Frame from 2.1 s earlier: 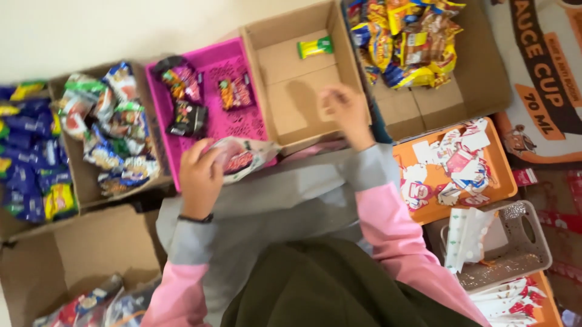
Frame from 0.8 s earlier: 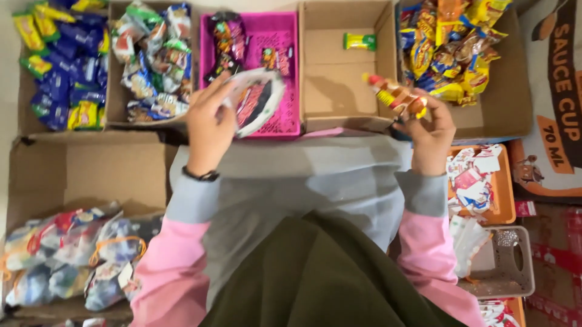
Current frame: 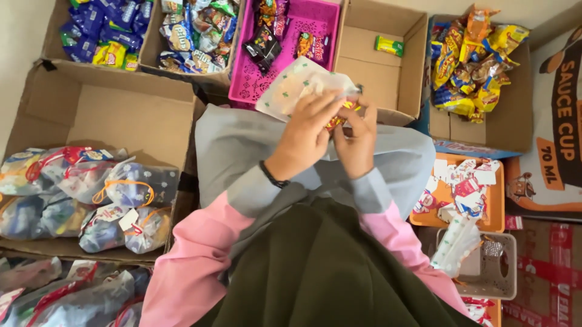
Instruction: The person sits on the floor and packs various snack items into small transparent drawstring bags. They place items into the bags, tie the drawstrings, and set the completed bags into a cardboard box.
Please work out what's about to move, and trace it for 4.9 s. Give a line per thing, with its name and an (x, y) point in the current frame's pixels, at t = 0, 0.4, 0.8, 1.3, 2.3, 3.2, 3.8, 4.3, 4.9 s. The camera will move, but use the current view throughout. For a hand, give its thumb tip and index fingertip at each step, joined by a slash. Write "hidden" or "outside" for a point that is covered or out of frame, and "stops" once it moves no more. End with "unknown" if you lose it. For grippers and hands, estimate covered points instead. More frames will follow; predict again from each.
green-patterned bag with black drawstring: (300, 89) (277, 109) (270, 111) (267, 97) (254, 90) (283, 77) (282, 79) (275, 74) (274, 78)
brown and yellow snack packet: (341, 114) (282, 106) (270, 115) (263, 99) hidden hidden hidden hidden hidden
blue and white Pilus snack packet: hidden hidden hidden hidden hidden hidden (183, 42) (185, 35) (268, 72)
left hand: (320, 124)/(346, 98) (297, 141)/(305, 123) (260, 128)/(202, 87) (270, 116)/(213, 86) (256, 109)/(214, 94) (253, 99)/(236, 86) (180, 45)/(171, 42) (195, 37)/(177, 37) (255, 84)/(262, 62)
right hand: (339, 122)/(333, 110) (312, 123)/(316, 109) (293, 117)/(295, 108) (282, 100)/(288, 88) (276, 111)/(267, 98) (304, 71)/(301, 68) (302, 67)/(302, 68) (295, 64)/(294, 66) (290, 57)/(287, 61)

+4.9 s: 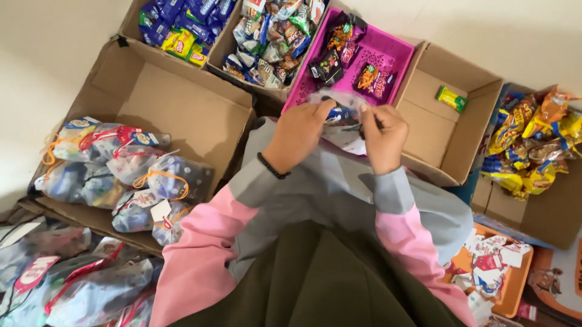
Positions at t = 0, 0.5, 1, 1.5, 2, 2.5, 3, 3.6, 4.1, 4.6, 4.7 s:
green-patterned bag with black drawstring: (341, 123) (337, 121) (323, 115) (319, 119) (301, 99) (310, 89) (317, 98) (324, 123) (350, 196) (344, 190) (350, 189)
blue and white Pilus snack packet: (336, 114) (337, 119) (329, 113) (322, 114) (294, 95) (306, 84) (313, 94) (322, 117) hidden hidden hidden
dark blue wafer packet: hidden hidden hidden hidden hidden hidden (210, 43) (284, 101) (352, 204) (343, 195) (346, 191)
left hand: (319, 121)/(334, 104) (325, 117)/(326, 100) (323, 122)/(320, 107) (317, 133)/(322, 120) (245, 95)/(238, 80) (226, 49)/(219, 43) (216, 50)/(220, 54) (277, 110)/(279, 88) (333, 195)/(341, 192) (328, 192)/(333, 190) (338, 188)/(342, 181)
right hand: (364, 108)/(360, 111) (356, 107)/(353, 103) (349, 104)/(345, 98) (341, 100)/(338, 101) (333, 84)/(331, 84) (336, 89)/(335, 87) (345, 96)/(344, 96) (354, 121)/(358, 118) (376, 179)/(372, 182) (371, 180)/(366, 186) (378, 184)/(373, 188)

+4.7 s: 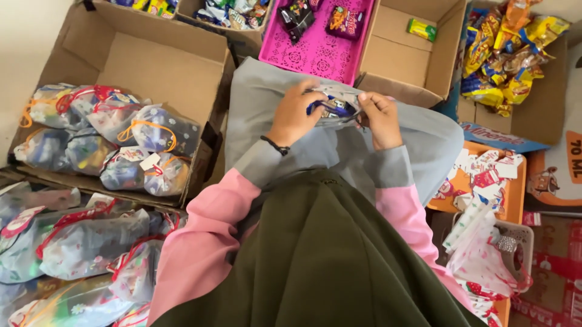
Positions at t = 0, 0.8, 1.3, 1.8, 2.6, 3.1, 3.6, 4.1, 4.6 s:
green-patterned bag with black drawstring: (335, 105) (341, 96) (340, 91) (344, 98) (354, 107) (359, 117) (346, 133) (364, 147) (366, 142)
dark blue wafer packet: (331, 106) (336, 89) (336, 90) (339, 95) (358, 97) hidden hidden hidden hidden
left hand: (323, 105)/(325, 95) (320, 88)/(340, 75) (315, 98)/(344, 79) (323, 97)/(348, 76) (333, 80)/(342, 71) (319, 63)/(315, 61) (398, 144)/(407, 119) (383, 133)/(387, 133) (377, 117)/(379, 121)
right hand: (361, 96)/(356, 102) (356, 98)/(355, 96) (333, 109)/(330, 102) (342, 116)/(340, 111) (393, 121)/(387, 121) (437, 129)/(431, 132) (417, 128)/(418, 127) (442, 171)/(440, 166) (429, 186)/(436, 192)

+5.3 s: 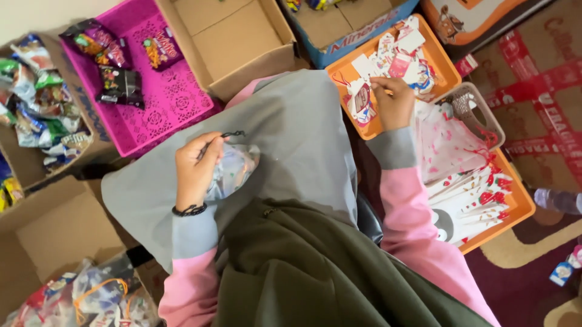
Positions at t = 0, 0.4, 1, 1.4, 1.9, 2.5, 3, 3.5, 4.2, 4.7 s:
green-patterned bag with black drawstring: (232, 171) (218, 181) (224, 201) (233, 208) (229, 203) (217, 203) (234, 192) (232, 165) (217, 162) (182, 190)
red and white gift tag: (361, 98) (342, 111) (252, 195) (246, 185) (246, 178) (246, 171) hidden hidden hidden (212, 180)
left hand: (220, 138)/(226, 137) (208, 151)/(212, 148) (223, 160)/(228, 155) (246, 174)/(249, 167) (219, 167)/(226, 163) (221, 160)/(231, 160) (199, 161)/(181, 150) (262, 177)/(226, 148) (171, 178)/(178, 172) (125, 201)/(137, 209)
right hand: (373, 86)/(372, 79) (356, 92)/(353, 83) (246, 174)/(237, 171) (232, 160)/(228, 157) (240, 155)/(231, 157) (241, 152)/(241, 152) (234, 143)/(230, 140) (224, 131)/(222, 122) (292, 90)/(292, 92) (278, 108)/(279, 119)

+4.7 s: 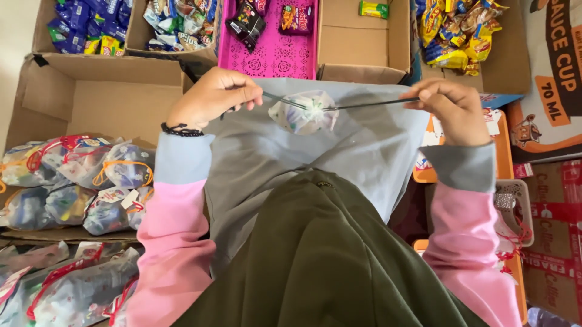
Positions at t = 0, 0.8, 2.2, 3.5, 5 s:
green-patterned bag with black drawstring: (305, 112) (313, 92) (310, 131) (305, 123) (66, 123)
red and white gift tag: (333, 118) (347, 107) hidden (334, 120) (101, 102)
left hand: (260, 92)/(261, 105) (188, 62)/(190, 92) (323, 87)/(325, 95) (303, 106)/(304, 87) (65, 129)/(47, 135)
right hand: (422, 93)/(419, 102) (442, 75)/(440, 91) (341, 85)/(342, 75) (389, 84)/(385, 84) (421, 100)/(420, 94)

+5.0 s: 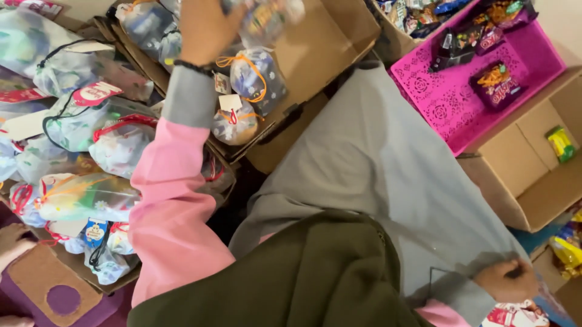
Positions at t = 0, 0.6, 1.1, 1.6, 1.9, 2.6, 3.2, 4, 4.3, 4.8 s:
green-patterned bag with black drawstring: (268, 18) (285, 91) hidden hidden hidden hidden (275, 93) stops
red and white gift tag: (295, 9) (287, 72) hidden hidden hidden hidden hidden hidden hidden hidden
pink-patterned bag with red drawstring: outside outside outside outside outside outside outside outside (527, 280) (520, 270)
filled dotted bag with orange drawstring: (256, 78) (253, 62) (272, 75) stops
left hand: (246, 3)/outside (283, 106)/(265, 84) (333, 103)/(329, 83) (391, 113)/(400, 102) (393, 108)/(398, 99) (387, 102)/(391, 94) (405, 113)/(413, 107) (504, 262)/(501, 260) (513, 273)/(515, 258) (502, 246)/(513, 232)
right hand: (512, 263)/(518, 258) (521, 261)/(524, 257) (502, 301)/(506, 300) (498, 315)/(504, 312) outside outside outside outside (542, 313)/(550, 310) (516, 297)/(560, 300)

